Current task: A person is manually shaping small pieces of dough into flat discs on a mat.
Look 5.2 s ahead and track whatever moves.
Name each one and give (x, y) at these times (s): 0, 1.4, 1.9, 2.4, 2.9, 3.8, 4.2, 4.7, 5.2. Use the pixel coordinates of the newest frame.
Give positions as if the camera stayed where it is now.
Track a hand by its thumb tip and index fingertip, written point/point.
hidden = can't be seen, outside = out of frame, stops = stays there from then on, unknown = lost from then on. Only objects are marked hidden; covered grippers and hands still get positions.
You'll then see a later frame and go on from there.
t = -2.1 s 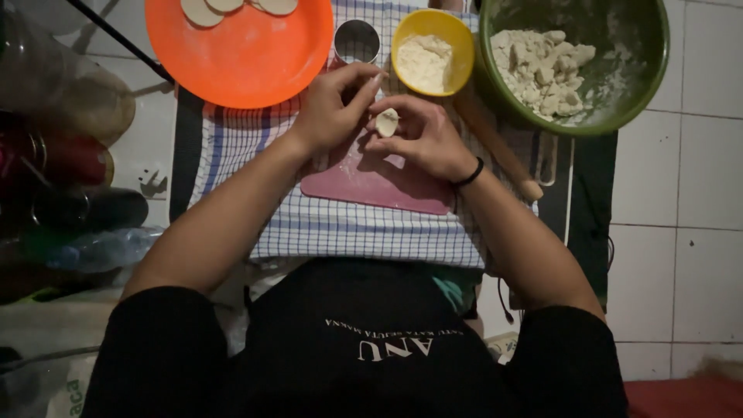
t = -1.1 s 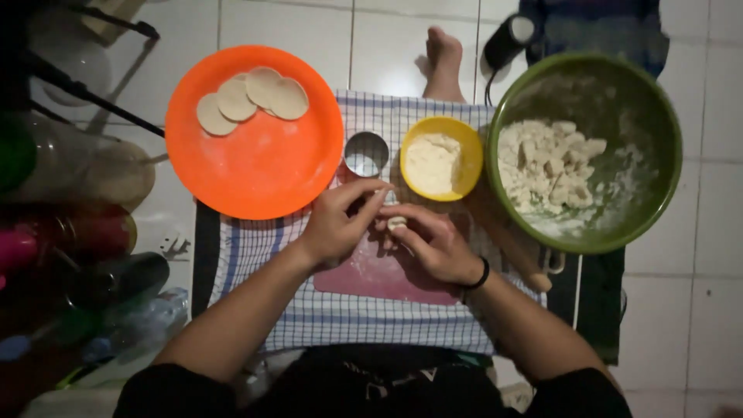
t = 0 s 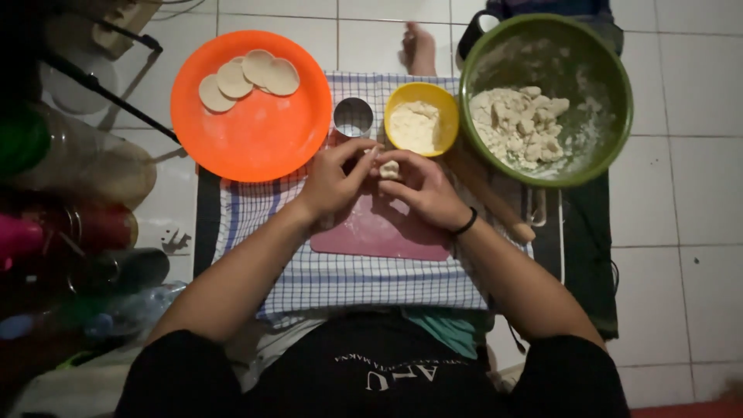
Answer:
small piece of dough: (389, 170) (389, 156) (388, 153) (393, 156) (390, 160) stops
left hand: (376, 157)/(385, 151) (382, 147)/(394, 135) (381, 139)/(388, 132) stops
right hand: (379, 185)/(372, 158) (387, 162)/(375, 143) (384, 158)/(372, 146) (386, 157)/(374, 151) (383, 166)/(377, 153) (376, 168)/(371, 158) (381, 178)/(376, 167) (378, 178)/(372, 164) (379, 168)/(371, 166)

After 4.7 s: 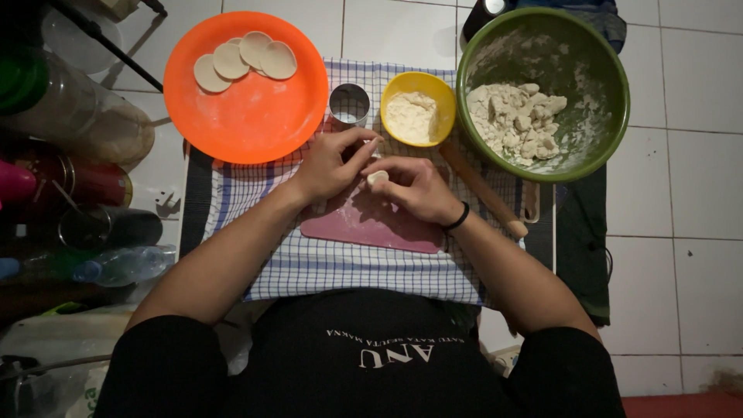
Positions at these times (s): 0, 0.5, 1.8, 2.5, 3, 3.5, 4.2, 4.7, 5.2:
right hand: (369, 187)/(364, 172) (370, 178)/(362, 176) (378, 171)/(361, 171) (367, 194)/(359, 175) (371, 185)/(357, 181) (372, 183)/(358, 170) (375, 177)/(367, 166) (365, 194)/(364, 179) (375, 186)/(367, 173)

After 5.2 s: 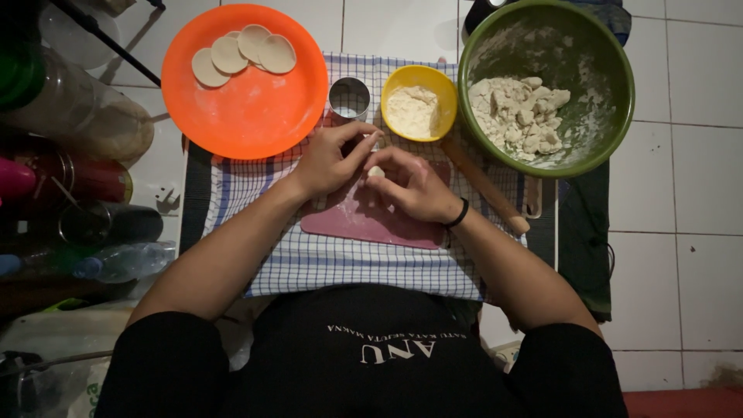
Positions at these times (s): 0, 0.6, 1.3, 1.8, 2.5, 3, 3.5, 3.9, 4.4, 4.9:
right hand: (374, 180)/(366, 166) (371, 184)/(368, 170) (374, 174)/(358, 175) (372, 180)/(360, 178) (371, 182)/(359, 180) (369, 185)/(358, 183) (370, 184)/(358, 180) (371, 177)/(359, 174) (376, 170)/(362, 167) (377, 170)/(364, 163)

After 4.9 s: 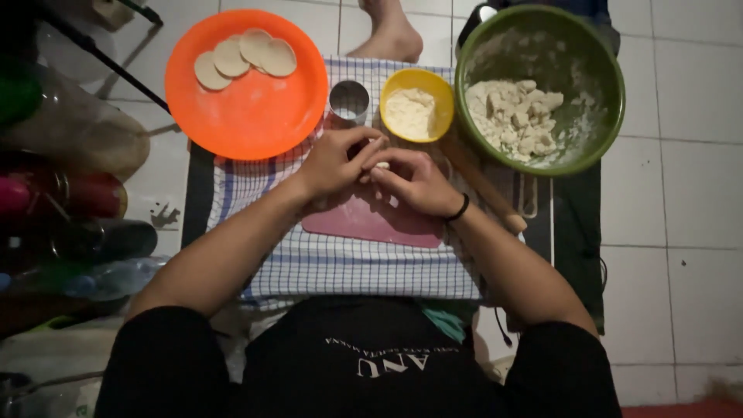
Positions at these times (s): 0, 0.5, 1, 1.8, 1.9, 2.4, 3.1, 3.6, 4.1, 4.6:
right hand: (375, 173)/(362, 166) (375, 172)/(365, 167) (373, 187)/(365, 156) (380, 161)/(365, 164) (382, 158)/(368, 166) (373, 171)/(366, 142) (384, 160)/(363, 151) (371, 173)/(363, 159) (374, 177)/(370, 154) (373, 176)/(369, 160)

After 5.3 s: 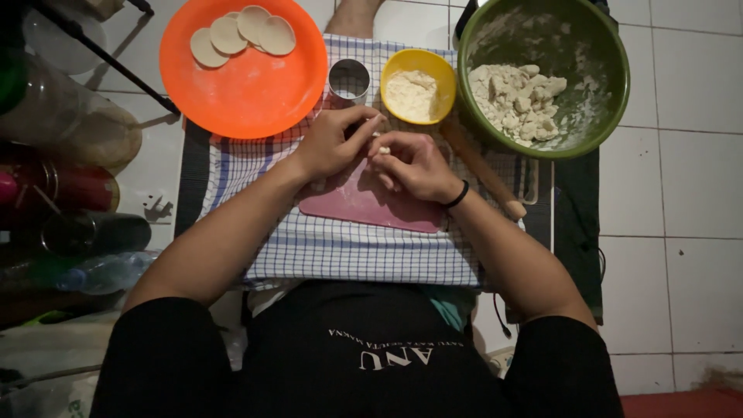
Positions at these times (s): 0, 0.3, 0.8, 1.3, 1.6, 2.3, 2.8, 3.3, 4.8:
right hand: (374, 158)/(366, 155) (379, 146)/(370, 135) (376, 156)/(368, 130) (383, 144)/(369, 144) (372, 162)/(366, 141) (377, 160)/(360, 138) (373, 163)/(364, 151) (371, 166)/(365, 147) (370, 163)/(361, 161)

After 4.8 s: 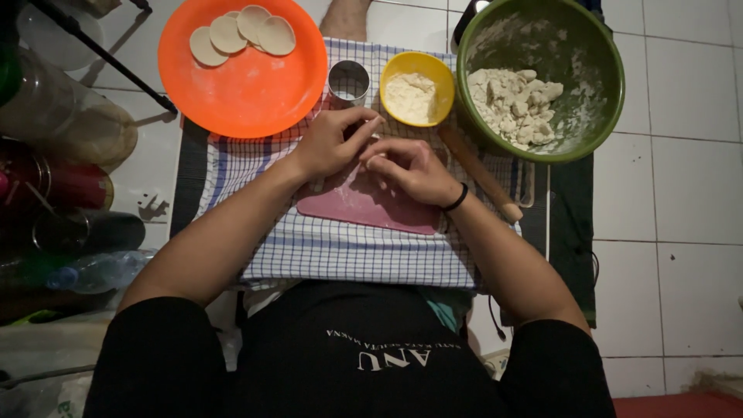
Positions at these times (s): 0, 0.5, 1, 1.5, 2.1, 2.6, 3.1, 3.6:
right hand: (372, 163)/(362, 160) (375, 154)/(359, 144) (377, 161)/(367, 140) (377, 162)/(367, 149) (367, 169)/(363, 131) (382, 149)/(367, 152) (375, 157)/(360, 151) (380, 171)/(372, 150)

